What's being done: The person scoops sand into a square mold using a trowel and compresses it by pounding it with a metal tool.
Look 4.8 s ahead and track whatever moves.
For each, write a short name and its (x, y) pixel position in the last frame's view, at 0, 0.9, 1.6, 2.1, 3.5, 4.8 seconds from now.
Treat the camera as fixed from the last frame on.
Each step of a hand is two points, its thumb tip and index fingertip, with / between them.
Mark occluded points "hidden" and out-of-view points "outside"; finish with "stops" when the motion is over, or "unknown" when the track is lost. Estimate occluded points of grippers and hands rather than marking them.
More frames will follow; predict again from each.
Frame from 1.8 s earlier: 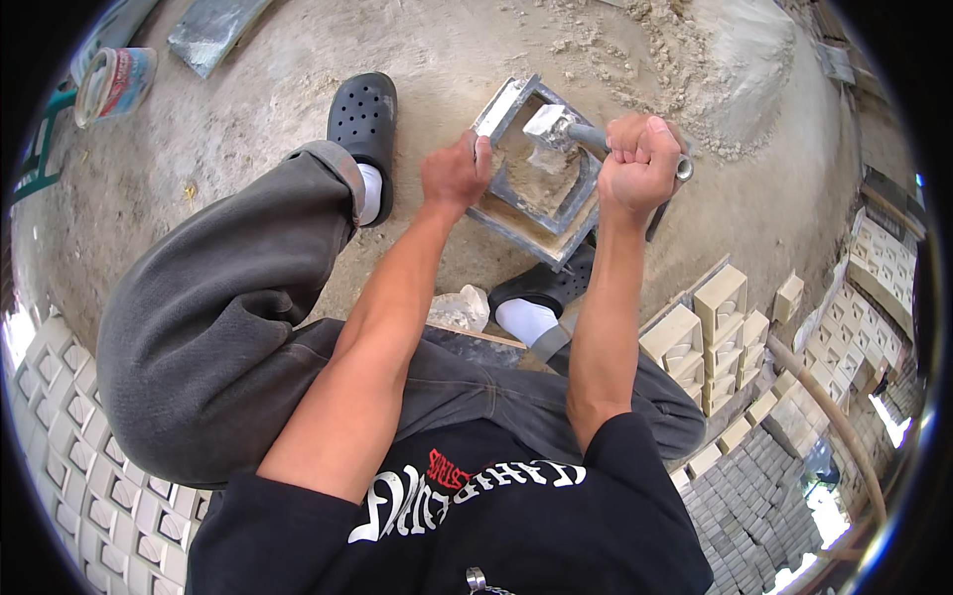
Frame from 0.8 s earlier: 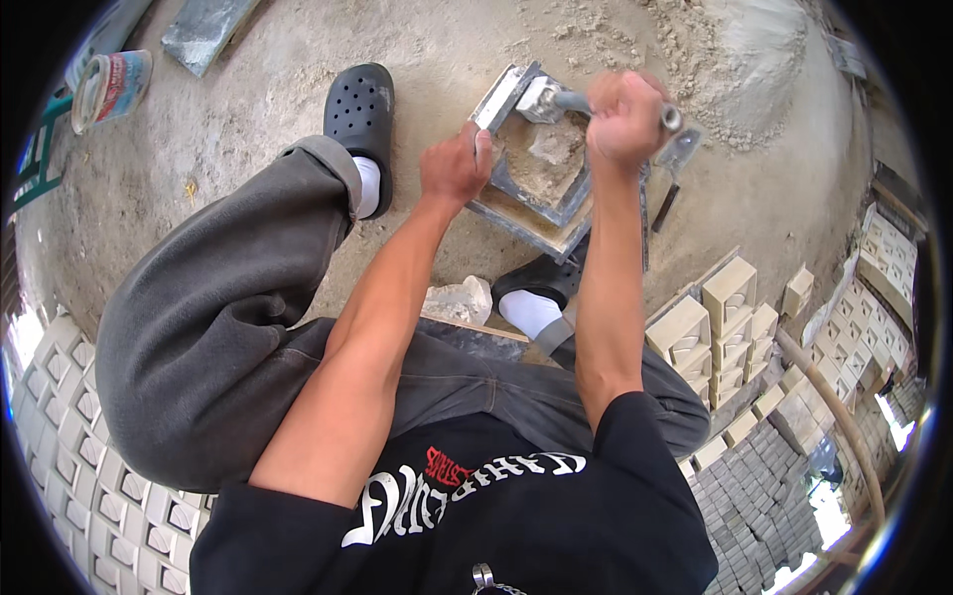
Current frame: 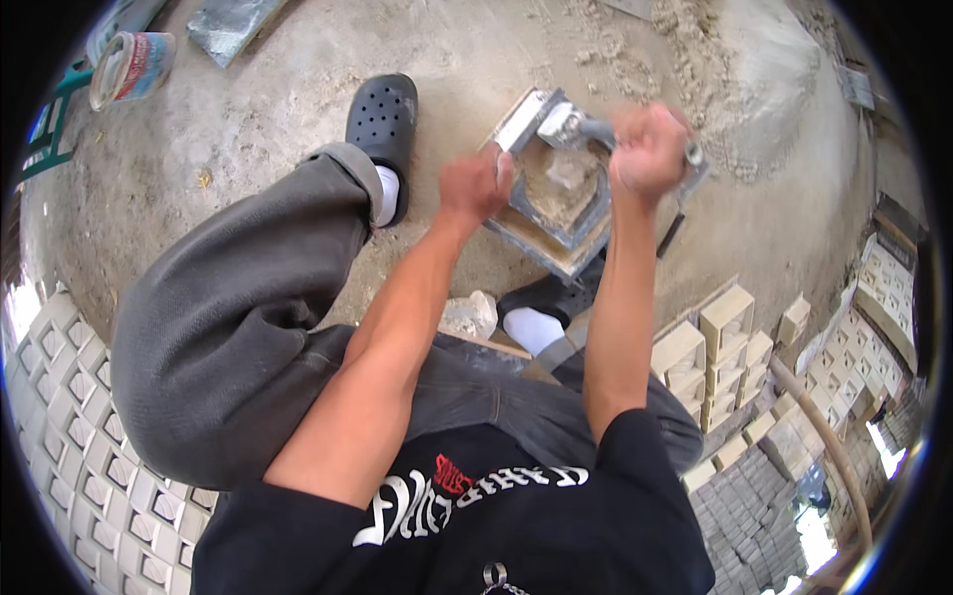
metal tamper with pipe handle: (599, 132) (612, 143) (613, 137) (634, 136) (635, 166) (644, 177)
right hand: (652, 107)/(643, 136) (668, 112)/(651, 147) (663, 113)/(649, 149) (692, 118)/(682, 157) (679, 139)/(666, 174) (692, 150)/(676, 188)

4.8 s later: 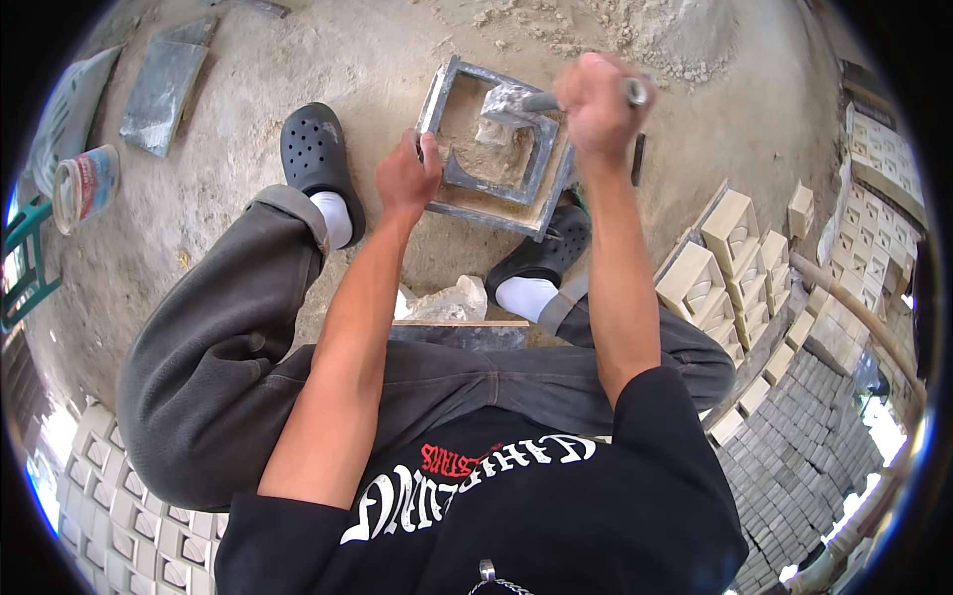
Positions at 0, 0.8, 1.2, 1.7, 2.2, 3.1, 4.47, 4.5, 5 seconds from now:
metal tamper with pipe handle: (542, 103) (528, 105) (540, 119) (531, 132) (563, 118) (534, 91) (531, 91) (522, 102) (539, 94)
right hand: (579, 55)/(581, 99) (547, 54)/(549, 98) (573, 70)/(566, 119) (551, 87)/(547, 127) (587, 68)/(585, 111) (529, 45)/(536, 87) (539, 41)/(536, 89) (531, 43)/(531, 89) (564, 47)/(571, 89)

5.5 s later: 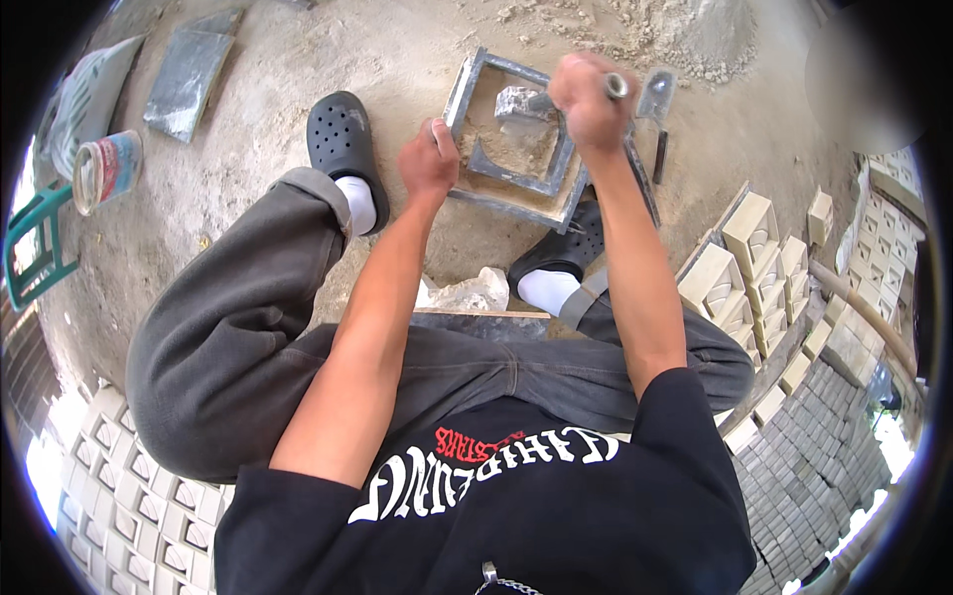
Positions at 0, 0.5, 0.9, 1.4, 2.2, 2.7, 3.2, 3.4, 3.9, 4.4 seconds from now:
metal tamper with pipe handle: (554, 100) (529, 109) (543, 147) (554, 168) (572, 177) (557, 164) (545, 166) (548, 165) (548, 161) (556, 156)
right hand: (575, 54)/(577, 94) (577, 77)/(570, 115) (588, 116)/(582, 151) (609, 143)/(603, 177) (625, 155)/(626, 188) (606, 147)/(607, 180) (600, 152)/(598, 185) (596, 137)/(593, 172) (603, 135)/(597, 169) (615, 136)/(606, 174)

